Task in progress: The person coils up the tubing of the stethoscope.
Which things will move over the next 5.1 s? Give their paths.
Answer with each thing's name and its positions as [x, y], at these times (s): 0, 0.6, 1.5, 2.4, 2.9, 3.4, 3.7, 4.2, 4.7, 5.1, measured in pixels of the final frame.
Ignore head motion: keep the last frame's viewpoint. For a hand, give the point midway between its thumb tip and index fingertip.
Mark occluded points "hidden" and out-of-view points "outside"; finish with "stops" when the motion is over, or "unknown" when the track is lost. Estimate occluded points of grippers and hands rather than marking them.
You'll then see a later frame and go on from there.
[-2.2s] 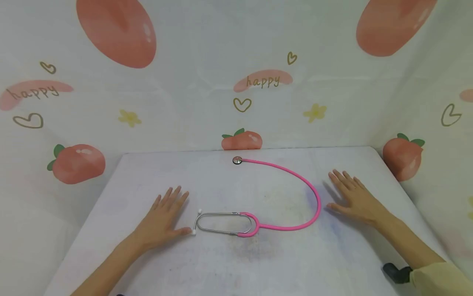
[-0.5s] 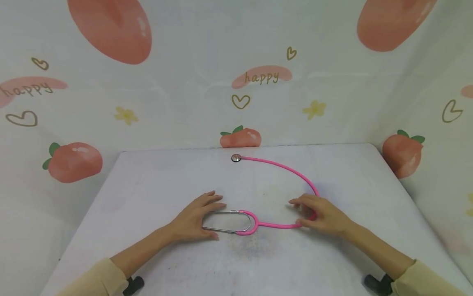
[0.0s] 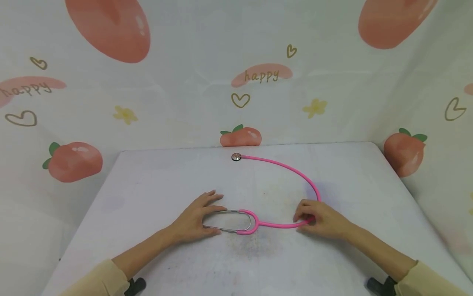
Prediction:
pink stethoscope: [260, 223] [262, 216] [258, 194] [266, 189] [265, 184] [263, 182] [261, 185] [260, 191] [257, 190] [250, 181]
left hand: [221, 224] [221, 216] [218, 200] [228, 201] [234, 199] [241, 190] [243, 188] [245, 193] [241, 194] [230, 187]
right hand: [295, 228] [299, 219] [294, 189] [277, 165] [265, 161] [258, 163] [252, 167] [245, 175] [253, 172] [264, 165]

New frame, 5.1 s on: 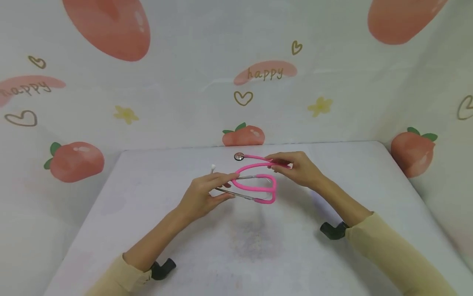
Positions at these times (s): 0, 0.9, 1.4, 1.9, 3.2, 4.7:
pink stethoscope: [253, 183] [245, 164] [242, 162] [244, 168] [246, 179] [257, 184]
left hand: [233, 189] [218, 173] [214, 167] [218, 169] [231, 178] [247, 191]
right hand: [267, 165] [274, 174] [276, 176] [276, 187] [261, 193] [257, 168]

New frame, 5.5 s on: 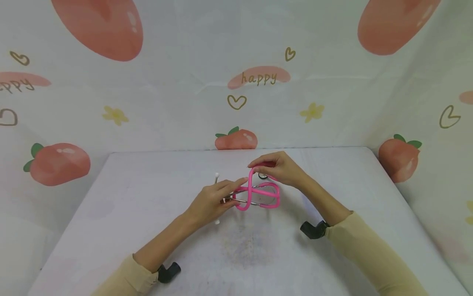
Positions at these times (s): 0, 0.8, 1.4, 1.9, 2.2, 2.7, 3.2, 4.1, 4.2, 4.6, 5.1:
pink stethoscope: [251, 190] [248, 194] [248, 190] [245, 182] [242, 180] [239, 176] [236, 171] [238, 173] [238, 173] [239, 177] [241, 180]
left hand: [241, 196] [242, 201] [241, 198] [233, 189] [231, 187] [229, 180] [225, 175] [227, 174] [227, 174] [230, 176] [231, 178]
right hand: [250, 171] [244, 176] [261, 161] [271, 160] [271, 166] [272, 172] [274, 179] [266, 202] [266, 202] [262, 201] [258, 197]

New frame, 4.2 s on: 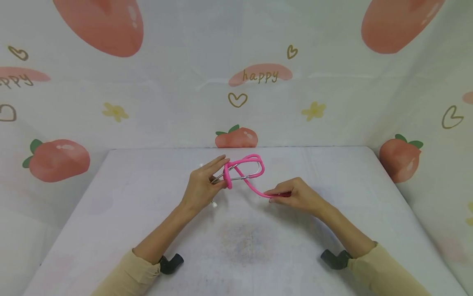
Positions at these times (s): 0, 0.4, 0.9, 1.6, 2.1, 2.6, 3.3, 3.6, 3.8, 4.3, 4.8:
pink stethoscope: [239, 172] [240, 175] [242, 179] [244, 180] [249, 184] [251, 184] [254, 186] [254, 187] [255, 189] [255, 187] [245, 174]
left hand: [227, 172] [230, 175] [231, 177] [233, 179] [235, 183] [235, 183] [244, 189] [245, 194] [246, 195] [246, 193] [237, 182]
right hand: [266, 201] [262, 200] [258, 196] [252, 196] [253, 184] [255, 175] [256, 172] stops

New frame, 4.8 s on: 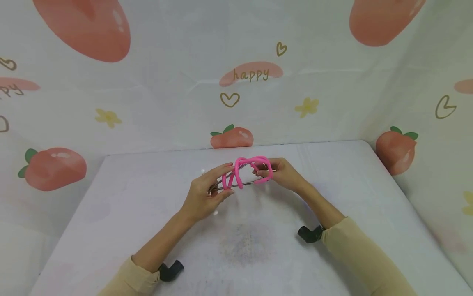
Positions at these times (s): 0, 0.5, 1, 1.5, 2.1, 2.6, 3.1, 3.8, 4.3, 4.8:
left hand: [231, 182] [232, 179] [236, 180] [229, 176] [225, 177] [225, 175] [227, 179] [230, 186] [233, 185] [236, 187]
right hand: [253, 171] [252, 176] [249, 186] [250, 184] [248, 184] [251, 182] [256, 187] [257, 169] stops

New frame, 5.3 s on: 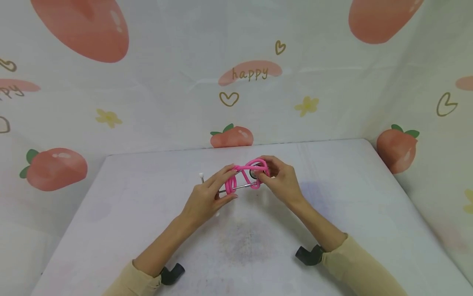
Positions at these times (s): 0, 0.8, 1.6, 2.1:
right hand: [253, 167] [256, 168] [258, 178] [267, 180]

